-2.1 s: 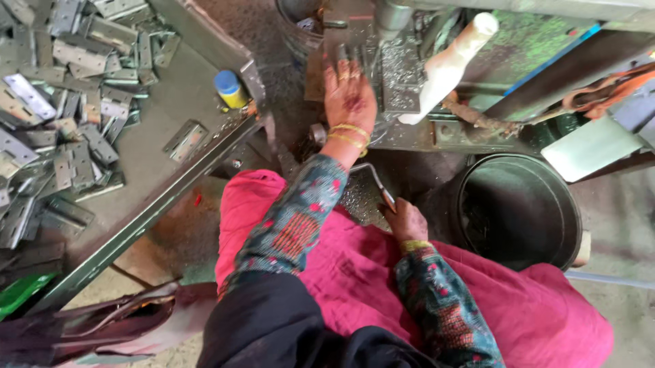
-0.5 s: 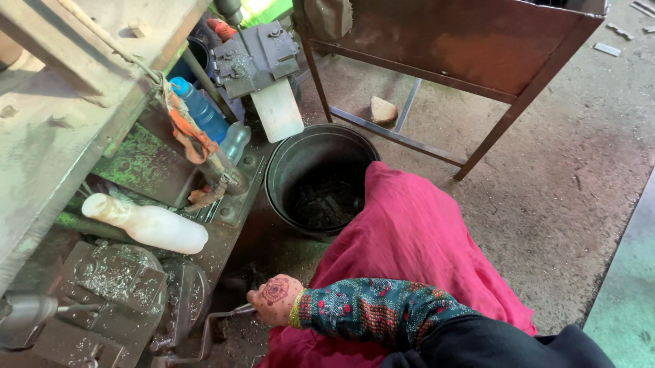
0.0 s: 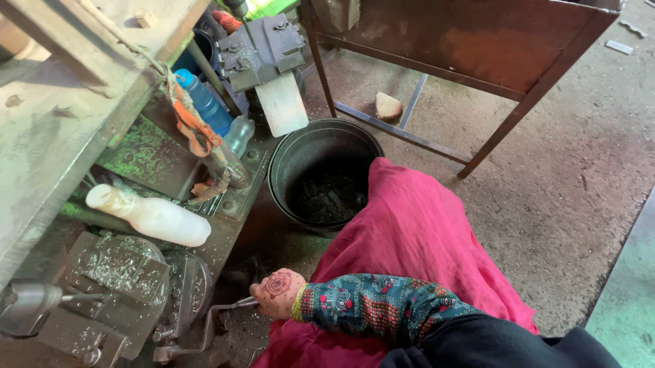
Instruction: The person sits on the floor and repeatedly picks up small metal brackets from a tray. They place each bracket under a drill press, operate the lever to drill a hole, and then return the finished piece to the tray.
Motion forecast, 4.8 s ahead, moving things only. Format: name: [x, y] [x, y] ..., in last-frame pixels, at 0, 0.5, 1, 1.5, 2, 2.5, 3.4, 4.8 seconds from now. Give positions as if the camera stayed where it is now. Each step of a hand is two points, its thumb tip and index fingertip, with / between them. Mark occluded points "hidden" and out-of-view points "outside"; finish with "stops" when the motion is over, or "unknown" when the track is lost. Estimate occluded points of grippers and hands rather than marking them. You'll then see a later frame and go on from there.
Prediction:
bent metal crank lever: [212, 311] [203, 320] [207, 319] [201, 324] [213, 317] [216, 314] [202, 334] [199, 331]
small steel hinge bracket: hidden hidden [120, 314] [119, 310] [102, 305] [99, 302] hidden [122, 316]
right hand: [259, 311]/[264, 297] [257, 314]/[261, 304] [243, 324]/[250, 305] [238, 328]/[243, 305] [247, 323]/[261, 305] [252, 324]/[263, 306] [240, 332]/[246, 309] [235, 330]/[242, 310]

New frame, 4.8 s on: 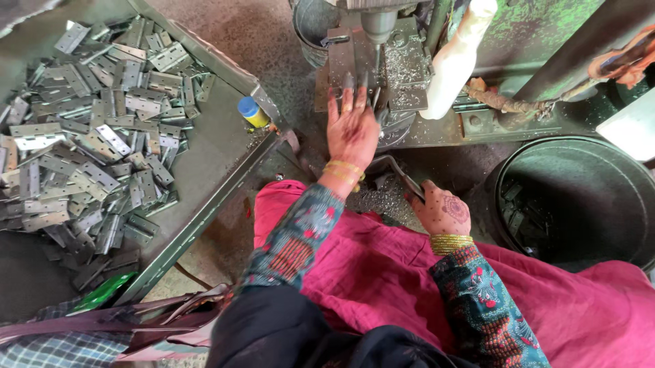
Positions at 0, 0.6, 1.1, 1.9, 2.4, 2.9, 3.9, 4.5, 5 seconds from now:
small steel hinge bracket: [368, 92] [367, 76] [370, 73] [366, 67] [362, 60] [341, 139] [192, 188] [217, 172] [217, 172]
small steel hinge bracket: hidden hidden hidden hidden hidden hidden [181, 156] [186, 153] [207, 155]
left hand: [379, 110]/[363, 102] [369, 92]/[367, 88] [370, 92]/[368, 88] [367, 87]/[364, 81] [365, 81]/[362, 77] [335, 143]/[333, 110] [191, 186]/[168, 174] [188, 165]/[179, 155] [203, 167]/[198, 158]

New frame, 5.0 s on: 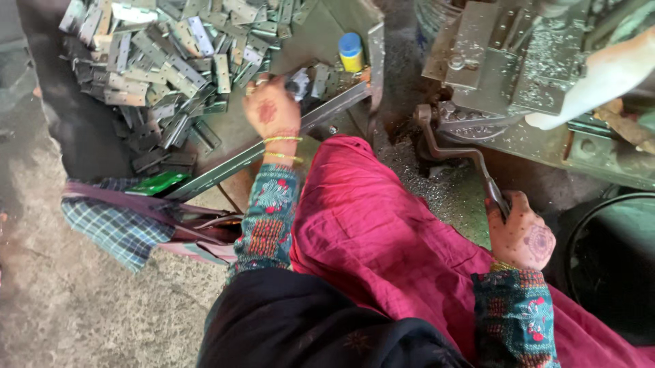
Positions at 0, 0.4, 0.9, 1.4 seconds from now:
bent metal crank lever: [477, 155] [480, 155] [485, 161] [488, 162]
small steel hinge bracket: [298, 84] [346, 90] [497, 75] [513, 84]
left hand: [288, 95]/[286, 84] [324, 98]/[329, 80] [493, 102]/[495, 90] [492, 97]/[517, 67]

